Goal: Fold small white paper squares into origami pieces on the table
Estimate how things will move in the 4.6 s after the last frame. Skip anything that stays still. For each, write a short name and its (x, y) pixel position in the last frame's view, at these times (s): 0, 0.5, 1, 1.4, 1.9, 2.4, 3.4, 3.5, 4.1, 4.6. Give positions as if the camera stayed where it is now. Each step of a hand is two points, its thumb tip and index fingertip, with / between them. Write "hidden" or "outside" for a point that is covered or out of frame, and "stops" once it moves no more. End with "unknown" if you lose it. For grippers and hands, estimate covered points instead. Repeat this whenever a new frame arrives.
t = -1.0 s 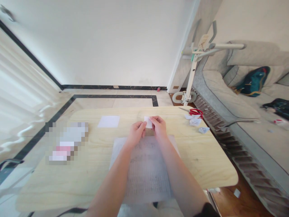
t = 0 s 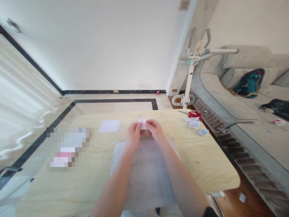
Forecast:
left hand: (141, 123)/(143, 126) (141, 124)/(143, 120) (141, 124)/(143, 127) (141, 123)/(143, 127) (144, 124)/(146, 127) (144, 124)/(146, 128) (143, 125)/(143, 124) (142, 124)/(143, 125) (136, 122)/(140, 127) (137, 121)/(140, 128)

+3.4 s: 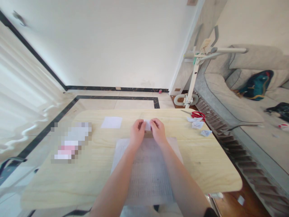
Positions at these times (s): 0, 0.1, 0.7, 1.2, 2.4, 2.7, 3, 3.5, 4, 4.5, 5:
left hand: (145, 123)/(145, 122) (144, 122)/(145, 122) (138, 119)/(142, 125) (139, 119)/(143, 125) (148, 124)/(149, 122) (149, 124)/(149, 122) (149, 124)/(149, 121) (147, 121)/(149, 123) (147, 122)/(149, 122) stops

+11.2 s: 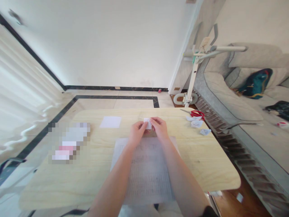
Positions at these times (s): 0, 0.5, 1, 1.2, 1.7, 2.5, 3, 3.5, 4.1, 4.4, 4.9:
right hand: (151, 120)/(150, 121) (151, 120)/(151, 122) (153, 119)/(151, 120) (152, 119)/(151, 120) (153, 120)/(151, 120) (152, 120)/(152, 122) (148, 122)/(152, 127) (149, 123)/(151, 127) (149, 122)/(150, 126) (151, 121)/(152, 127) (151, 119)/(153, 127)

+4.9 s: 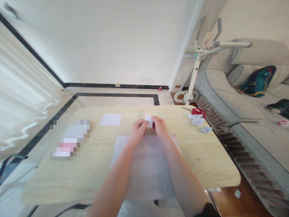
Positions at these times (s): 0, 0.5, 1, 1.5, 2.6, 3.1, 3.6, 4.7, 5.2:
small folded white origami paper: (149, 121) (146, 116) (147, 117) (150, 119) (148, 121) (148, 121) stops
left hand: (148, 122)/(146, 129) (145, 119)/(146, 127) (147, 119)/(147, 121) (148, 121)/(148, 124) (147, 122)/(147, 126) (149, 121)/(148, 127) (149, 120)/(149, 126) (149, 121)/(149, 124) (148, 122)/(149, 127)
right hand: (152, 117)/(153, 125) (149, 119)/(148, 121) (149, 119)/(149, 122) (151, 117)/(151, 120) (152, 117)/(153, 124) (151, 118)/(152, 124) (151, 118)/(150, 119) (150, 119)/(151, 122) (152, 118)/(154, 123)

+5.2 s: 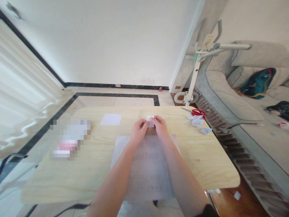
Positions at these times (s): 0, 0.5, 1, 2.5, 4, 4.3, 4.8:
small folded white origami paper: (150, 121) (150, 121) (150, 120) (145, 118) (147, 123) stops
left hand: (148, 123)/(149, 127) (147, 121)/(147, 124) (145, 121)/(146, 119) (142, 118)/(144, 117) (143, 121)/(145, 122) (143, 121)/(145, 123) (141, 123)/(143, 125)
right hand: (152, 118)/(154, 123) (153, 118)/(154, 125) (154, 116)/(154, 122) (150, 118)/(151, 113) (149, 121)/(148, 120) stops

